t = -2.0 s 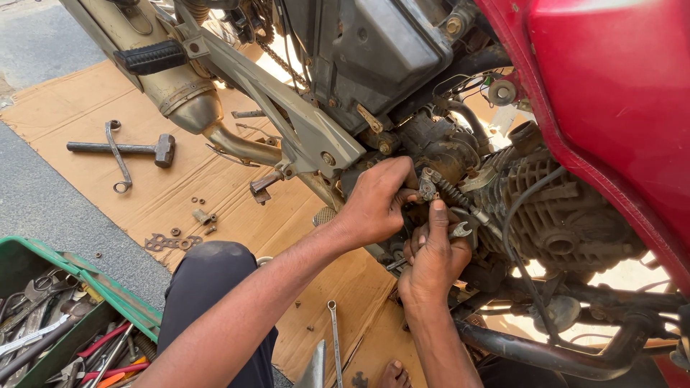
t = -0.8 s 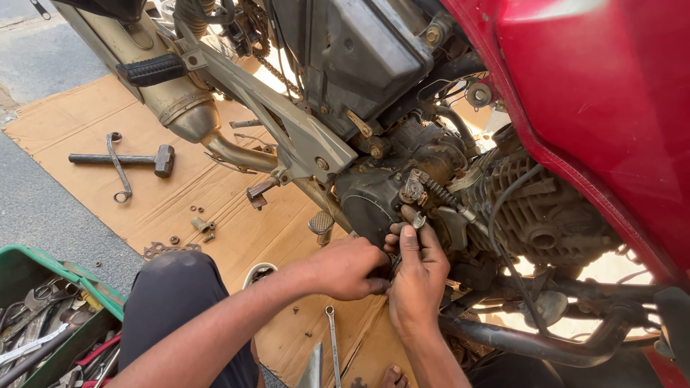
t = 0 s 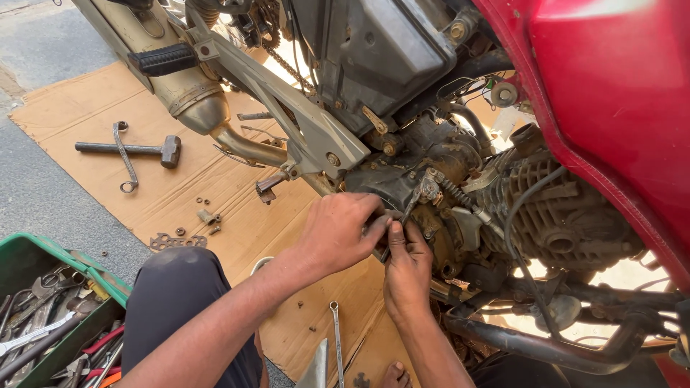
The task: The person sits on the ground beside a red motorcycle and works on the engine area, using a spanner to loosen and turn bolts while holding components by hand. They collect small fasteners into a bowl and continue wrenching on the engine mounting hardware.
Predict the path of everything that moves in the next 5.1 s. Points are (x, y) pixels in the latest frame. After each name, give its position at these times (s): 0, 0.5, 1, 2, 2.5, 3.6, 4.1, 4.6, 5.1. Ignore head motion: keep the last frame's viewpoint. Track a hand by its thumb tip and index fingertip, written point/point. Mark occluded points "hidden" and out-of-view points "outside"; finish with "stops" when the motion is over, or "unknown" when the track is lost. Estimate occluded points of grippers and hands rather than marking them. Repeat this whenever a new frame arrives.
small open-ended steel spanner: (401, 219) (405, 229) (400, 247) (403, 231) (414, 241) (398, 236) (403, 234) (394, 240) (404, 234)
left hand: (386, 220)/(373, 215) (417, 206)/(413, 197) (417, 208)/(406, 201) (413, 205)/(416, 189) (414, 185)/(415, 197) (417, 209)/(417, 193) (402, 189)/(409, 188) (410, 203)/(409, 197) (411, 203)/(412, 193)
right hand: (395, 225)/(385, 213) (402, 227)/(388, 229) (410, 232)/(389, 252) (407, 217)/(390, 205) (425, 210)/(408, 220) (407, 219)/(392, 211) (414, 209)/(398, 222) (406, 221)/(387, 229) (420, 215)/(403, 232)

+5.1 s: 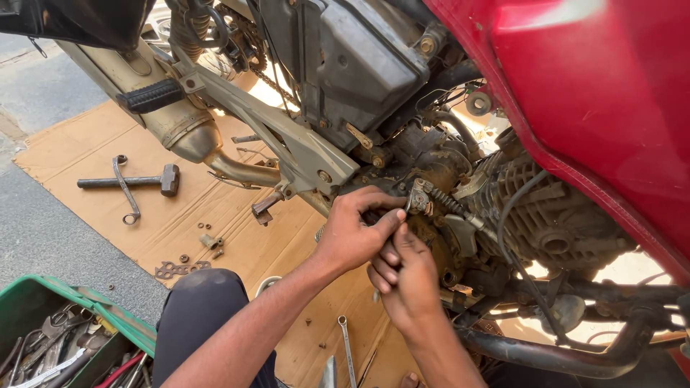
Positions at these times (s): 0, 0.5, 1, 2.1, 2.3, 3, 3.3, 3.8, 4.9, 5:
small open-ended steel spanner: (397, 242) (381, 285) (388, 277) (395, 264) (394, 259) (390, 252) (389, 247) stops
right hand: (412, 222)/(396, 240) (388, 262)/(371, 272) (398, 254)/(379, 268) (409, 236)/(377, 237) (407, 230)/(374, 234) (406, 215)/(380, 235) (406, 216)/(381, 230) (393, 238)/(388, 240) (372, 248)/(386, 270) (370, 252)/(384, 272)

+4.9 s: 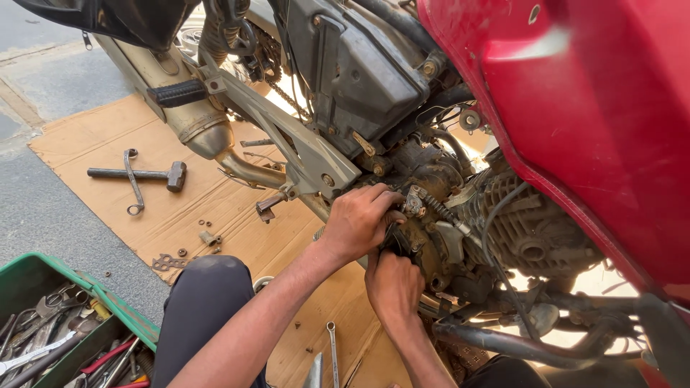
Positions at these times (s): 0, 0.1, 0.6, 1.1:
small open-ended steel spanner: (383, 244) (383, 247) (397, 257) (401, 252)
left hand: (399, 218)/(399, 198) (399, 218)/(401, 200) (401, 205)/(400, 206) (398, 200)/(397, 202)
right hand: (370, 247)/(381, 269) (368, 250)/(379, 270) (384, 277)/(391, 297) (406, 265)/(398, 306)

